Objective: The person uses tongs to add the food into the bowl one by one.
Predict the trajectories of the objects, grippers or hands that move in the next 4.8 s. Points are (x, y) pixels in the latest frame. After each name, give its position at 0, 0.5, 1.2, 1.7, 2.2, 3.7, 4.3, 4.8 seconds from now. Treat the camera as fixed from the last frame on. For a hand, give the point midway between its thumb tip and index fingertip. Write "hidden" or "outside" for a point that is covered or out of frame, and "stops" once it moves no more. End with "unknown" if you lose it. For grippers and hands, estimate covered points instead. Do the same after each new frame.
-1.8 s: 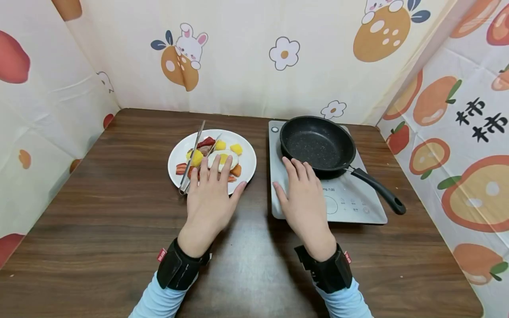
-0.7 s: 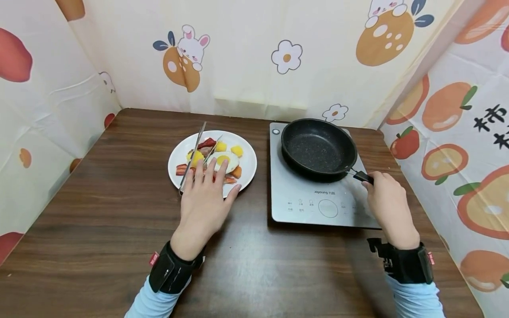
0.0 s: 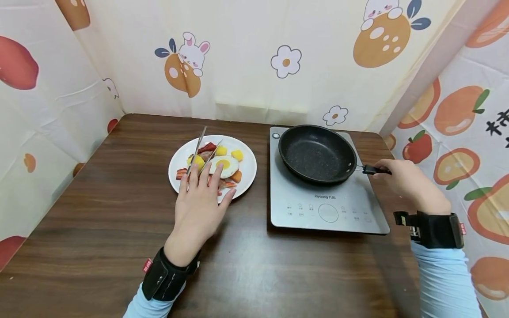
metal tongs: (198, 160) (198, 160) (197, 163) (196, 163) (192, 164) (167, 172) (169, 163) (199, 144)
large yellow corn piece: (196, 162) (196, 162) (196, 162) (196, 162) (196, 162) (194, 158) (198, 149) (231, 133)
left hand: (227, 179) (217, 178) (187, 185) (188, 179) (181, 176) (147, 182) (147, 174) (181, 150)

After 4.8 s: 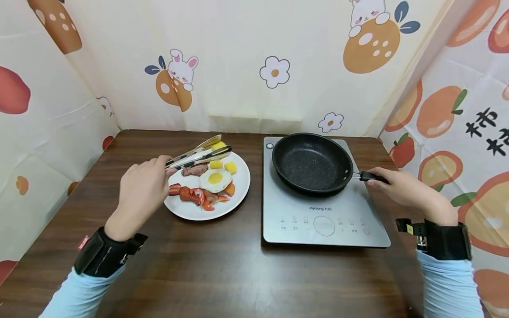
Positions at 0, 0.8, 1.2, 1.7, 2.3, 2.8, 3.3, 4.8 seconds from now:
metal tongs: (187, 159) (269, 142) (279, 146) (278, 149) (278, 150) (279, 149) (259, 139) (189, 166)
large yellow corn piece: (218, 147) (300, 140) (309, 147) (308, 150) stops
left hand: (169, 166) (256, 144) (269, 147) (268, 150) (268, 154) (268, 153) (246, 147) (174, 174)

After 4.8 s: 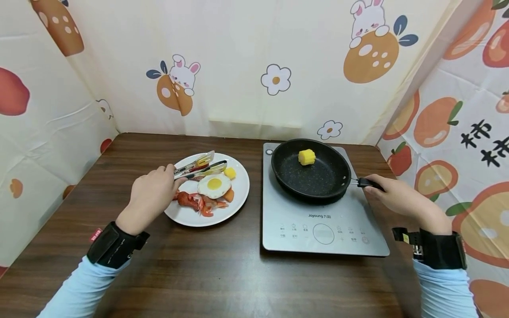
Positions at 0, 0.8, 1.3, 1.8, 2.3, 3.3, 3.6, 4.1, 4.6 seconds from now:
metal tongs: (189, 170) (191, 174) (192, 174) (192, 172) (191, 170) (241, 151) (258, 150) (268, 158) (272, 160)
small yellow corn piece: (213, 169) (213, 168) (214, 168) (215, 165) (217, 162) (269, 144) (286, 146) (293, 158) (295, 159)
left hand: (174, 179) (177, 183) (179, 183) (179, 181) (177, 179) (227, 160) (244, 158) (256, 163) (262, 163)

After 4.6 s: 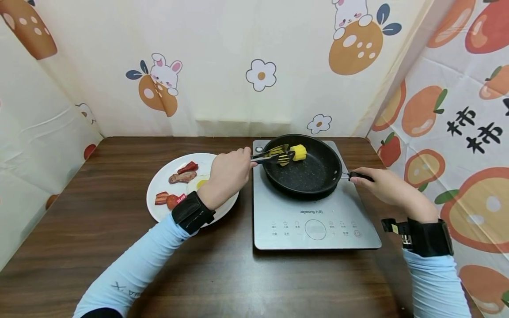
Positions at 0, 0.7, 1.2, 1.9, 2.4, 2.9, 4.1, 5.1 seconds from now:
metal tongs: (259, 158) (261, 157) (260, 157) (252, 148) (227, 150) (190, 151) (195, 172) (196, 170)
left hand: (249, 162) (252, 163) (250, 162) (240, 158) (218, 154) (179, 163) (186, 183) (187, 182)

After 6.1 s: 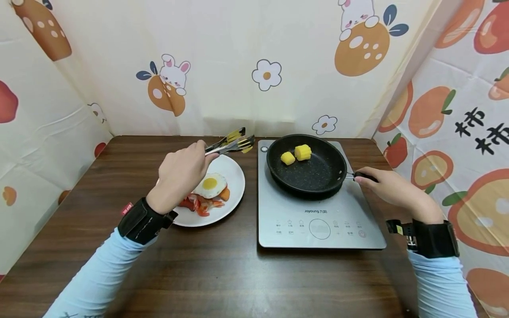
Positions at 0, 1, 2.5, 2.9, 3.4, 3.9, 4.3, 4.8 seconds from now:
metal tongs: (217, 148) (258, 154) (262, 156) (262, 157) (245, 154) (209, 154) (181, 160) (169, 165)
small yellow corn piece: (243, 142) (282, 154) (285, 163) stops
left hand: (207, 158) (248, 162) (255, 163) (254, 163) (237, 161) (198, 164) (173, 166) (159, 173)

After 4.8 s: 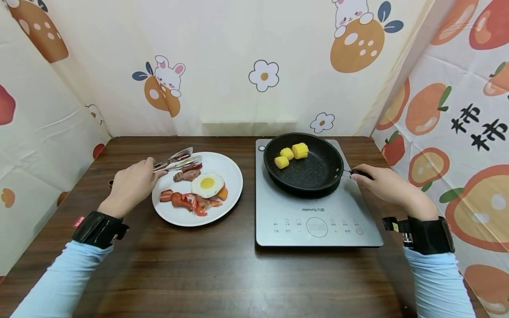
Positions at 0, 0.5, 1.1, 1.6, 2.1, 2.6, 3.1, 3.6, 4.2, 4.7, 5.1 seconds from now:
metal tongs: (165, 165) (164, 169) (161, 165) (166, 169) (166, 168) (166, 167) (176, 159) (204, 155) (248, 162) (255, 164) (256, 164)
dark red meat strip: (192, 167) (192, 167) (192, 167) (192, 167) (198, 161) (200, 157) (211, 149) (244, 146) (290, 158) stops
left hand: (156, 173) (154, 177) (151, 173) (156, 175) (154, 174) (154, 172) (164, 166) (191, 164) (236, 167) (247, 167) (246, 167)

